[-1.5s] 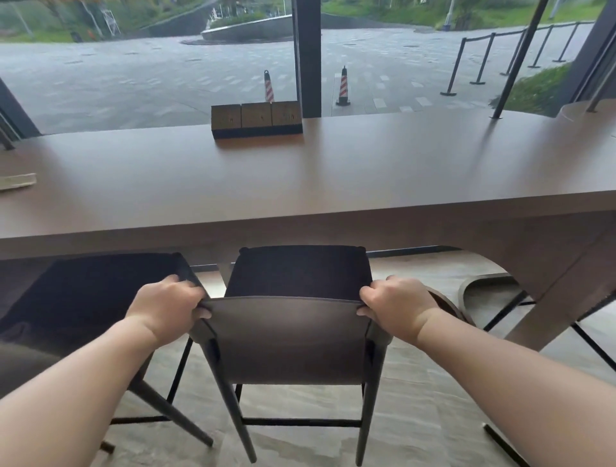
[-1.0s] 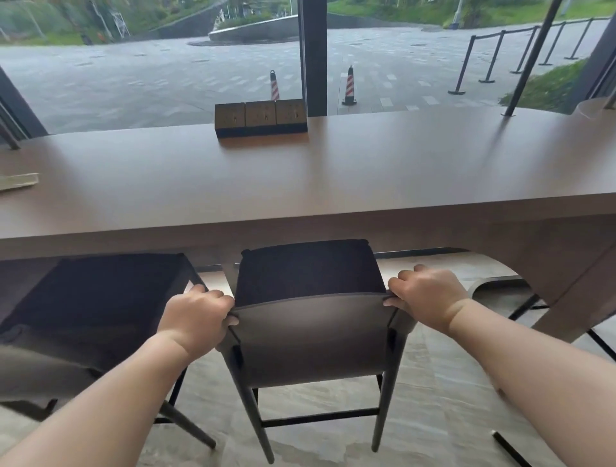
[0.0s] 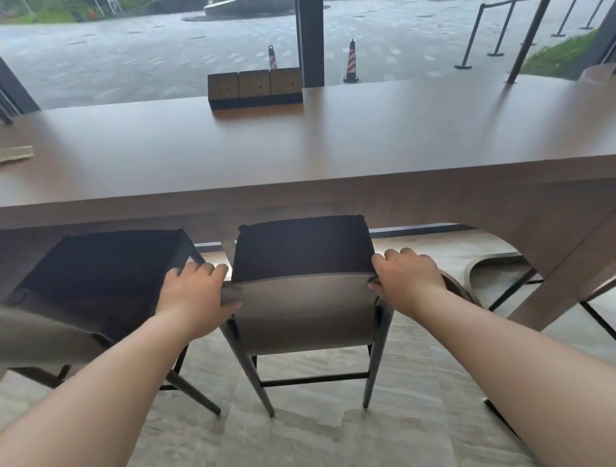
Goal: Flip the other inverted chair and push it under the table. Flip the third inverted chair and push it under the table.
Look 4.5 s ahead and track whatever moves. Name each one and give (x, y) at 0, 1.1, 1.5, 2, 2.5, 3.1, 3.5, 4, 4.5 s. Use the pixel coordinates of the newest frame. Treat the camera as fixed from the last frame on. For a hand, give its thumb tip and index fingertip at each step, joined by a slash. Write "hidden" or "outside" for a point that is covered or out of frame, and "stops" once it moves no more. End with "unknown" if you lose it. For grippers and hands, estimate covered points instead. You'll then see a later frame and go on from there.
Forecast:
dark bar chair with brown backrest: (304, 300) (316, 305) (316, 305) (316, 305) (316, 305) hidden hidden hidden hidden

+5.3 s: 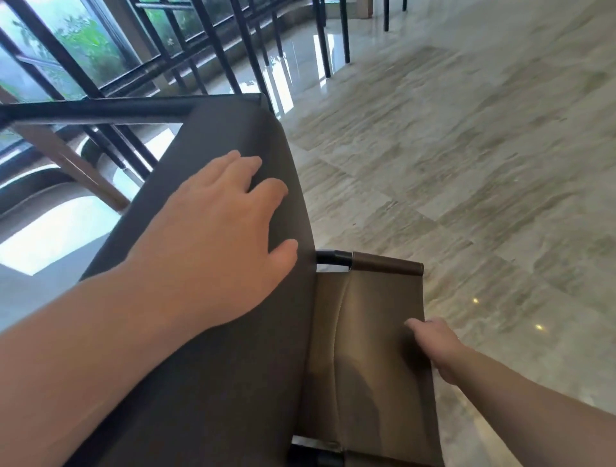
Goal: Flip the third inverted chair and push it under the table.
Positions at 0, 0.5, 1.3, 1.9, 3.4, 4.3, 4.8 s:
dark bar chair with brown backrest: (265, 327) (259, 329) (263, 326) (190, 299) hidden hidden hidden
left hand: (301, 239)/(283, 185) (300, 235)/(282, 187) (274, 250)/(264, 185) (161, 199)/(140, 130) unknown
right hand: (404, 322)/(415, 331) (410, 333)/(410, 339) (417, 330)/(417, 329) (395, 264)/(384, 236) unknown

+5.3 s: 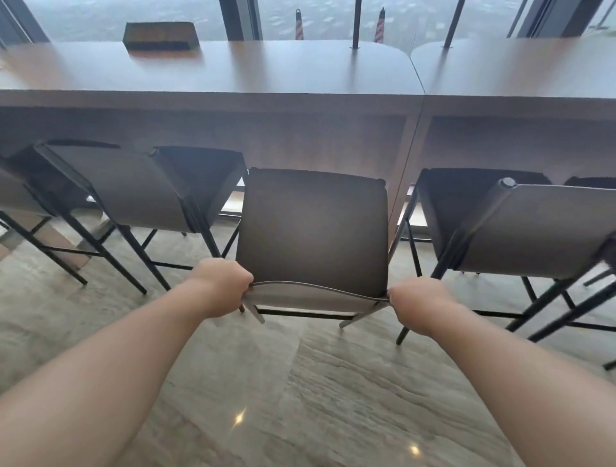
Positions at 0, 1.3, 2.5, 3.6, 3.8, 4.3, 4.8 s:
dark bar chair with brown backrest: (149, 193) (149, 193) (149, 193) (149, 193) (149, 193) (149, 193) (165, 190)
dark bar chair with brown backrest: (316, 255) (264, 204) (277, 181) (280, 171) (279, 171) (276, 172) (259, 155)
left hand: (243, 282)/(240, 288) (220, 206)/(213, 211) (238, 177)/(225, 181) (244, 164)/(233, 166) (243, 165)/(232, 168) (237, 169)/(238, 156) (150, 164)/(156, 144)
right hand: (412, 301)/(401, 307) (316, 214)/(332, 219) (327, 179)/(334, 182) (340, 169)/(337, 173) (335, 170)/(337, 173) (340, 174)/(335, 177) (222, 172)/(228, 154)

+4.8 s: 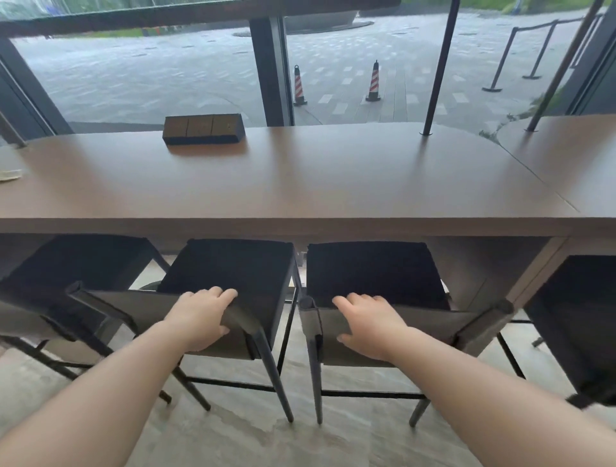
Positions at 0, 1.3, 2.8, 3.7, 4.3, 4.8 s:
dark bar chair with brown backrest: (217, 308) (184, 301) (186, 289) (198, 296) (152, 290) (101, 296)
dark bar chair with brown backrest: (385, 308) (393, 320) (392, 317) (382, 309) (351, 302) (351, 302)
left hand: (233, 323)/(236, 289) (231, 303)/(228, 288) (249, 293)/(244, 284) (209, 287)/(210, 276) (107, 307)/(118, 279) (3, 302)/(13, 276)
right hand: (337, 334)/(335, 302) (307, 316)/(308, 300) (297, 297)/(296, 285) (245, 298)/(251, 278) (131, 308)/(144, 282) (49, 310)/(66, 279)

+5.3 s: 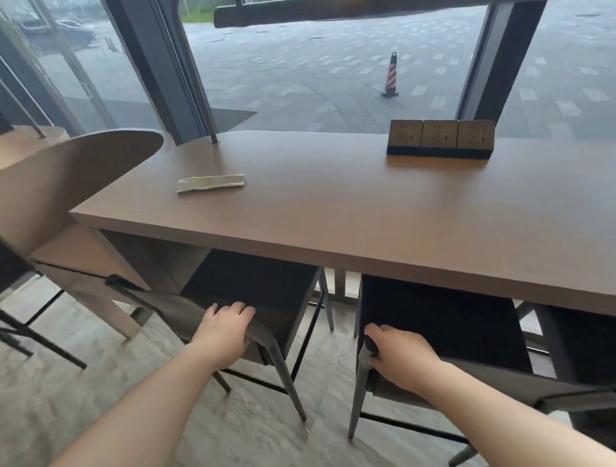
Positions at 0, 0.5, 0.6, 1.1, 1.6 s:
dark bar chair with brown backrest: (443, 356) (437, 354) (430, 359) (413, 353) (419, 347)
left hand: (248, 333)/(254, 303) (254, 327)/(257, 309) (253, 326)/(256, 310) (259, 324)/(261, 307) (267, 320)/(266, 305)
right hand: (368, 353)/(365, 333) (366, 353)/(371, 339) (365, 352)/(371, 340) (358, 348)/(367, 335) (351, 335)/(360, 320)

